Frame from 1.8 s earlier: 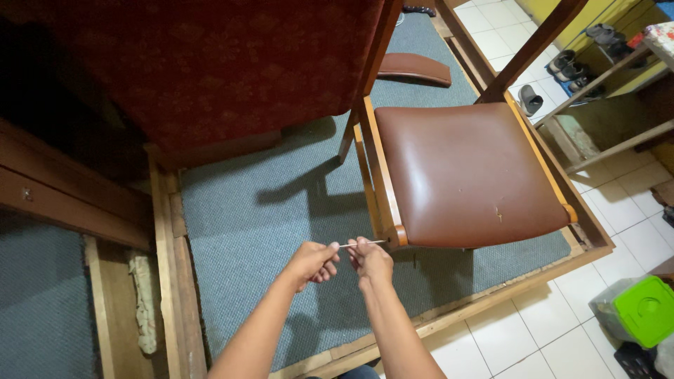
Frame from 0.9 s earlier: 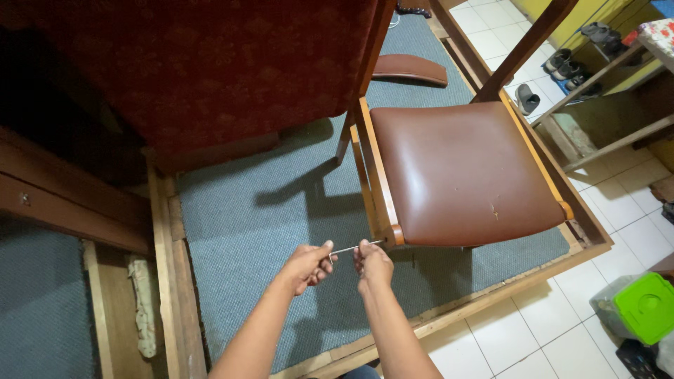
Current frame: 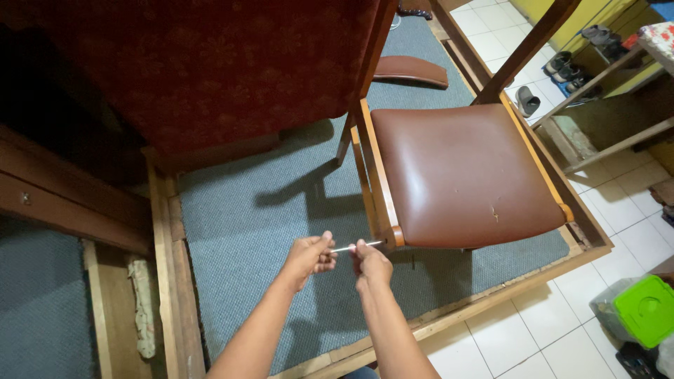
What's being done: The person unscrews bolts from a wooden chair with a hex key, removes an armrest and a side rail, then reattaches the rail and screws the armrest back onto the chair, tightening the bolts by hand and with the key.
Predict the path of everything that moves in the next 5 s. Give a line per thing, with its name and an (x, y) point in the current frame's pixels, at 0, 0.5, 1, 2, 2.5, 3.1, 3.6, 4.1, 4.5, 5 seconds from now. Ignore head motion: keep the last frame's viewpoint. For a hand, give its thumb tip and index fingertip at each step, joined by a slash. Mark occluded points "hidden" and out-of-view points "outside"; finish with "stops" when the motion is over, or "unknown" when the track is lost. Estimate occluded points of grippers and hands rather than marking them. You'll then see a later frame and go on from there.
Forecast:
left hand: (330, 236)/(334, 250) (333, 243)/(335, 250) (331, 247)/(333, 267) (331, 249)/(331, 262) (335, 246)/(340, 250) (333, 249)/(332, 259) (338, 249)/(334, 259) (339, 248)/(337, 253) (338, 249)/(334, 252) (331, 254)/(336, 241)

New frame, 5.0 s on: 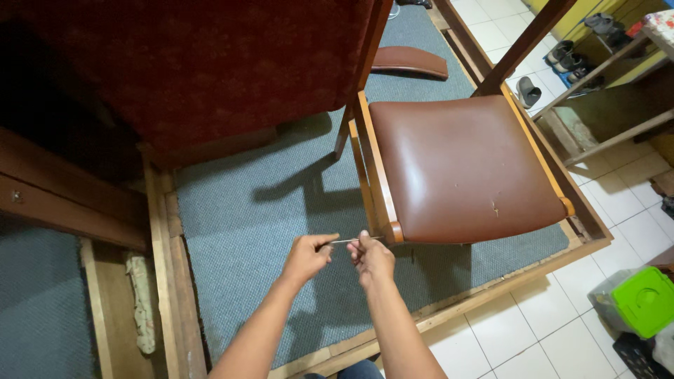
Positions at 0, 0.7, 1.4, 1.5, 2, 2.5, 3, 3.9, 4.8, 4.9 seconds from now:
metal hex key: (353, 240) (355, 240) (354, 237) (353, 238) (353, 238) (355, 238) (355, 236) (354, 244) (382, 236) (383, 236)
left hand: (330, 247)/(335, 234) (340, 244)/(334, 245) (332, 242)/(329, 243) (334, 242)/(330, 243) (335, 231)/(331, 247) (333, 234)/(334, 250) (336, 237)/(330, 239) (338, 222)/(341, 231) (372, 221)/(374, 231) (372, 221)/(374, 232)
right hand: (364, 232)/(359, 238) (364, 232)/(358, 238) (363, 231)/(358, 236) (363, 231)/(358, 235) (362, 231)/(358, 235) (361, 232)/(357, 236) (363, 232)/(358, 232) (379, 250)/(374, 256) (396, 246)/(389, 253) (395, 244)/(390, 252)

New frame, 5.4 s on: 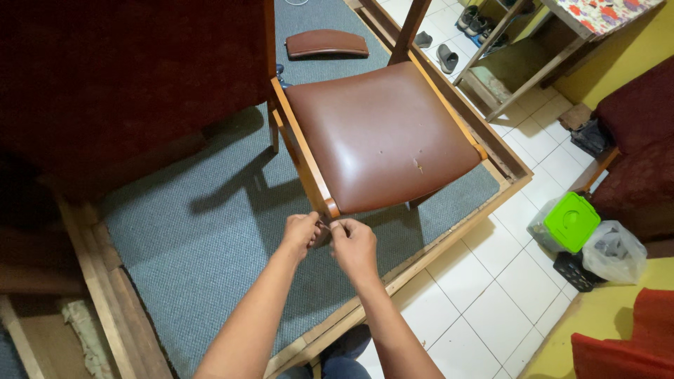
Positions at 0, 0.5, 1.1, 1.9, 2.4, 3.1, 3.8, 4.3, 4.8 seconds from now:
metal hex key: (324, 225) (327, 232) (324, 227) (323, 245) (319, 249) (319, 230) (317, 212) (321, 236) (327, 250)
left hand: (316, 214)/(320, 225) (315, 214)/(321, 224) (315, 216)/(318, 224) (315, 221)/(320, 231) (314, 224)/(321, 234) (309, 224)/(309, 218) (314, 230)/(313, 221) (318, 218)/(318, 230) (323, 228)/(324, 225)
right hand: (335, 223)/(331, 229) (337, 236)/(339, 239) (331, 222)/(326, 229) (328, 259)/(329, 261) (317, 250)/(321, 252) (336, 229)/(326, 236) (320, 194)/(312, 216) (323, 238)/(314, 241) (328, 265)/(324, 265)

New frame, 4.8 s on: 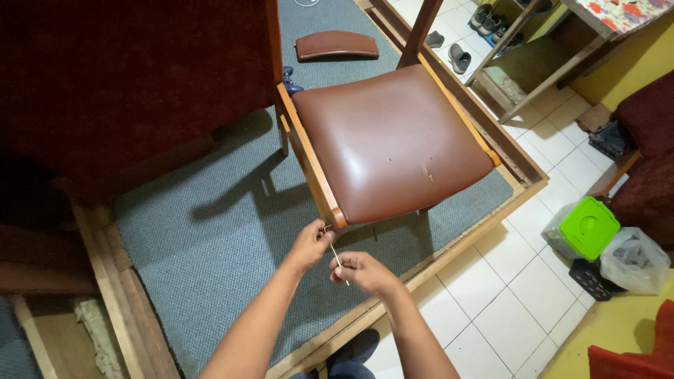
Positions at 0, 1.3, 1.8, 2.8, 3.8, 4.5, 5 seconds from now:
metal hex key: (336, 256) (323, 262) (380, 247) outside outside outside outside
left hand: (333, 233)/(334, 230) (317, 234)/(320, 237) (343, 229)/(348, 241) (627, 198)/(611, 186) outside outside outside
right hand: (336, 271)/(332, 270) (324, 276)/(331, 286) (400, 243)/(393, 243) outside outside outside outside

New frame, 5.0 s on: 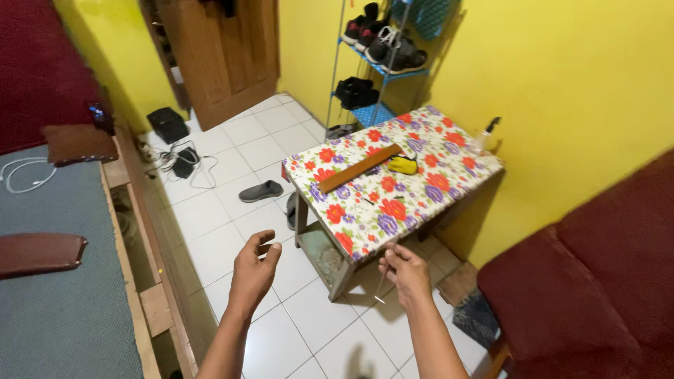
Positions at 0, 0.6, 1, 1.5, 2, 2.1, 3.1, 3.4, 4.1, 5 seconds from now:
metal hex key: (382, 279) (360, 208) (352, 202) (353, 191) hidden hidden hidden hidden hidden hidden
left hand: (277, 244)/(271, 232) (284, 190)/(275, 188) (271, 183)/(262, 183) (187, 214)/(177, 216) outside outside outside outside outside outside
right hand: (389, 252)/(386, 247) (372, 207)/(372, 205) (365, 205)/(363, 208) (278, 192)/(274, 192) (118, 236)/(117, 237) (99, 245)/(99, 246) outside outside outside outside

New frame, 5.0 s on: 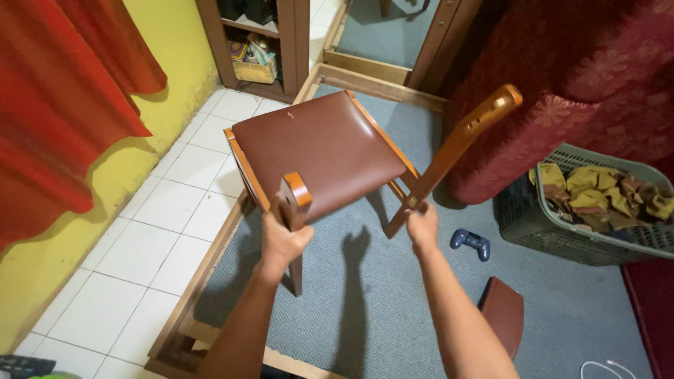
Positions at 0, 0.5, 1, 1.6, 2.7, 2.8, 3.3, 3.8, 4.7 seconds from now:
wooden chair with brown padded seat: (318, 156) (314, 159) (317, 157) (338, 175) (361, 188) (361, 190) (366, 194) stops
left hand: (306, 225)/(292, 210) (297, 224)/(285, 204) (284, 219)/(274, 202) (261, 212)/(256, 201) (246, 190)/(243, 192) (247, 191)/(244, 192) (235, 226)/(236, 209) (251, 294)/(256, 271) outside
right hand: (409, 211)/(420, 203) (442, 154)/(459, 140) (446, 146)/(455, 145) (466, 204)/(481, 212) (451, 275)/(463, 286) (449, 278)/(460, 282) (413, 320)/(432, 312) outside outside

